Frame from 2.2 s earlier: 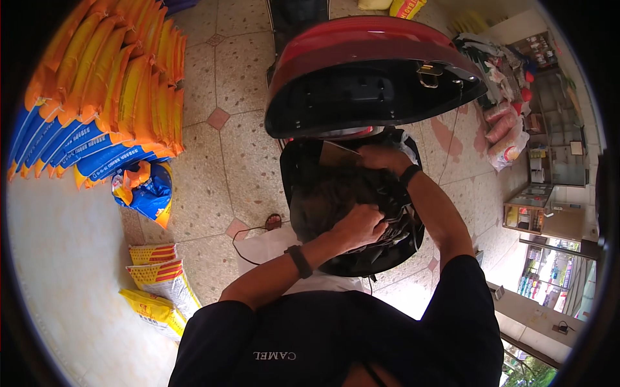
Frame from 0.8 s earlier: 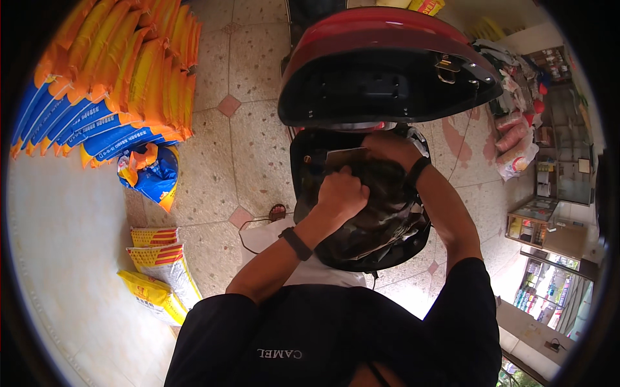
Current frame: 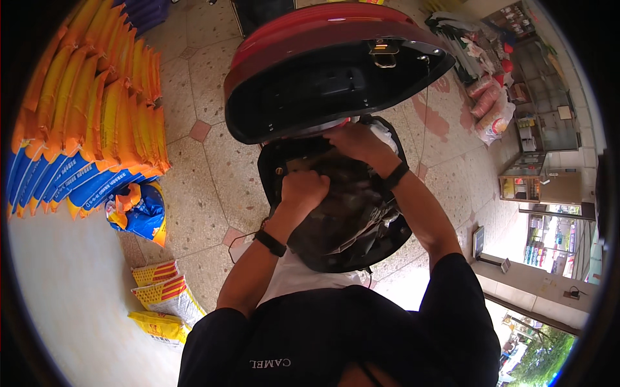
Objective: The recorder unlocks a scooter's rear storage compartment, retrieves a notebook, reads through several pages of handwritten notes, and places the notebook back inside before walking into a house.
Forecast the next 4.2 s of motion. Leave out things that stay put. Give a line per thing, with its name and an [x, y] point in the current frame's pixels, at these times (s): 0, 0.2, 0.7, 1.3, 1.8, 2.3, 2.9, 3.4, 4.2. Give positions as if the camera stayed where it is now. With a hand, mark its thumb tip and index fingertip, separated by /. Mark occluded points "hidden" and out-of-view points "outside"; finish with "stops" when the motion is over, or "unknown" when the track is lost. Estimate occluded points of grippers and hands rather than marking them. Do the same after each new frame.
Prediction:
dark olive crumpled raincoat: [339, 208] [334, 200] [334, 190] [328, 178] [325, 166] [366, 208] hidden hidden hidden
red scooter top-box lid: [331, 72] [331, 72] [331, 72] [331, 72] [352, 84] [347, 112] [361, 186] [353, 194] [349, 185]
bunch of scooter keys: [368, 271] [368, 271] [368, 271] [368, 271] [368, 271] [368, 271] [368, 271] [364, 269] [354, 275]
left hand: [323, 176]/[312, 183] [310, 159]/[302, 165] [321, 169]/[307, 141] [316, 173]/[301, 141] [319, 116]/[325, 48] [346, 168]/[390, 135] [347, 265]/[387, 256] [390, 244]/[410, 226] [389, 240]/[407, 222]
right hand: [335, 141]/[331, 136] [351, 139]/[355, 135] [364, 181]/[371, 155] [344, 239]/[347, 214] [295, 227]/[288, 214] [399, 236]/[420, 221] [396, 257]/[398, 251] [352, 270]/[355, 260] [349, 268]/[338, 271]

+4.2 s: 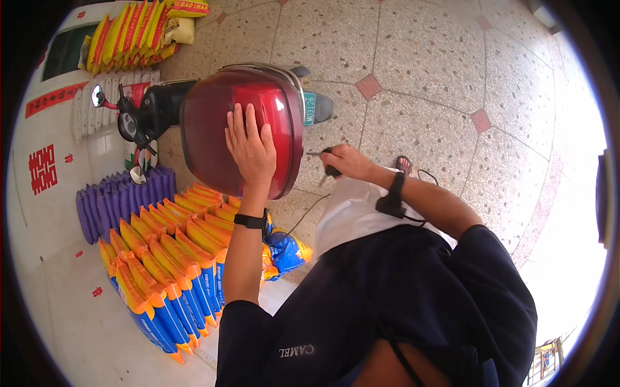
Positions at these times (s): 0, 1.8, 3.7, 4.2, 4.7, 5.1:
bunch of scooter keys: [327, 163] [186, 47] hidden hidden hidden hidden
left hand: [266, 127]/[249, 108] [192, 51]/[200, 47] [162, 119]/[162, 121] [196, 54]/[199, 56] [182, 26]/[184, 27] [170, 8]/[173, 8]
right hand: [324, 161]/[330, 169] outside outside outside outside outside

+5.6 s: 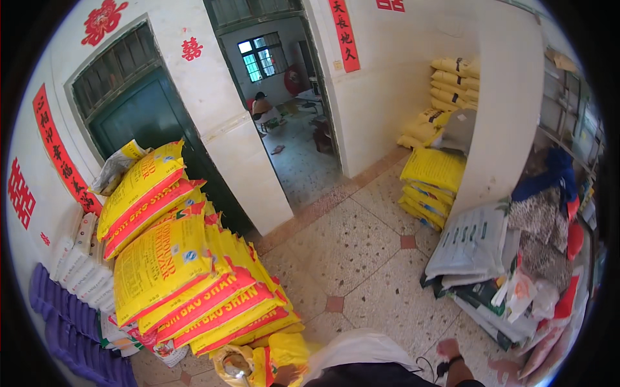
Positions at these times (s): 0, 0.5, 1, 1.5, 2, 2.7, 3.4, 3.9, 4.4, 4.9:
left hand: [294, 364]/[297, 367] [296, 283]/[298, 286] [298, 222]/[300, 225] [290, 188]/[292, 190] [281, 158]/[282, 159] [264, 141]/[265, 142] [262, 127]/[263, 128] [257, 125]/[258, 126] [253, 117]/[253, 118] [245, 123]/[246, 125]
right hand: [440, 353]/[442, 354] [424, 275]/[423, 278] [401, 218]/[402, 219] [364, 159]/[365, 161] [342, 161]/[344, 163] [311, 134]/[312, 135] [299, 117]/[299, 118] [296, 114]/[296, 116] [289, 111]/[289, 112] [285, 111]/[284, 111]

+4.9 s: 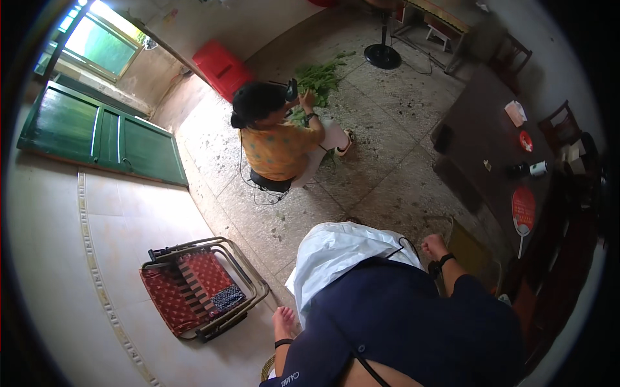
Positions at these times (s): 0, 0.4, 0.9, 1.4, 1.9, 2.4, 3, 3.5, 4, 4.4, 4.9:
left hand: [279, 306]/[285, 306] [275, 279]/[280, 279] [261, 268]/[263, 268] [259, 266]/[263, 267] [268, 290]/[272, 289] [272, 302]/[276, 302] [238, 294]/[240, 294] [198, 271]/[205, 269] [167, 225]/[173, 225] [153, 185]/[157, 188] [150, 147]/[153, 149]
right hand: [424, 240]/[423, 245] [399, 194]/[397, 199] [410, 262]/[408, 265] [403, 237]/[400, 240] [399, 231]/[399, 235] [380, 206]/[380, 209] [334, 227]/[334, 229] [281, 216]/[283, 220] [224, 155]/[225, 158] [223, 178]/[222, 179] [209, 148]/[211, 150]

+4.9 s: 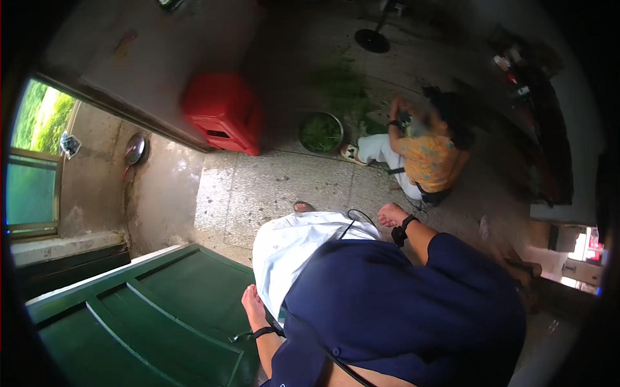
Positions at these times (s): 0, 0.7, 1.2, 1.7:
left hand: [249, 285]/[254, 283] [210, 270]/[215, 269] [166, 250]/[170, 250] [154, 241]/[160, 240]
right hand: [379, 212]/[379, 213] [301, 171]/[305, 174] [213, 148]/[215, 151] [155, 137]/[156, 138]

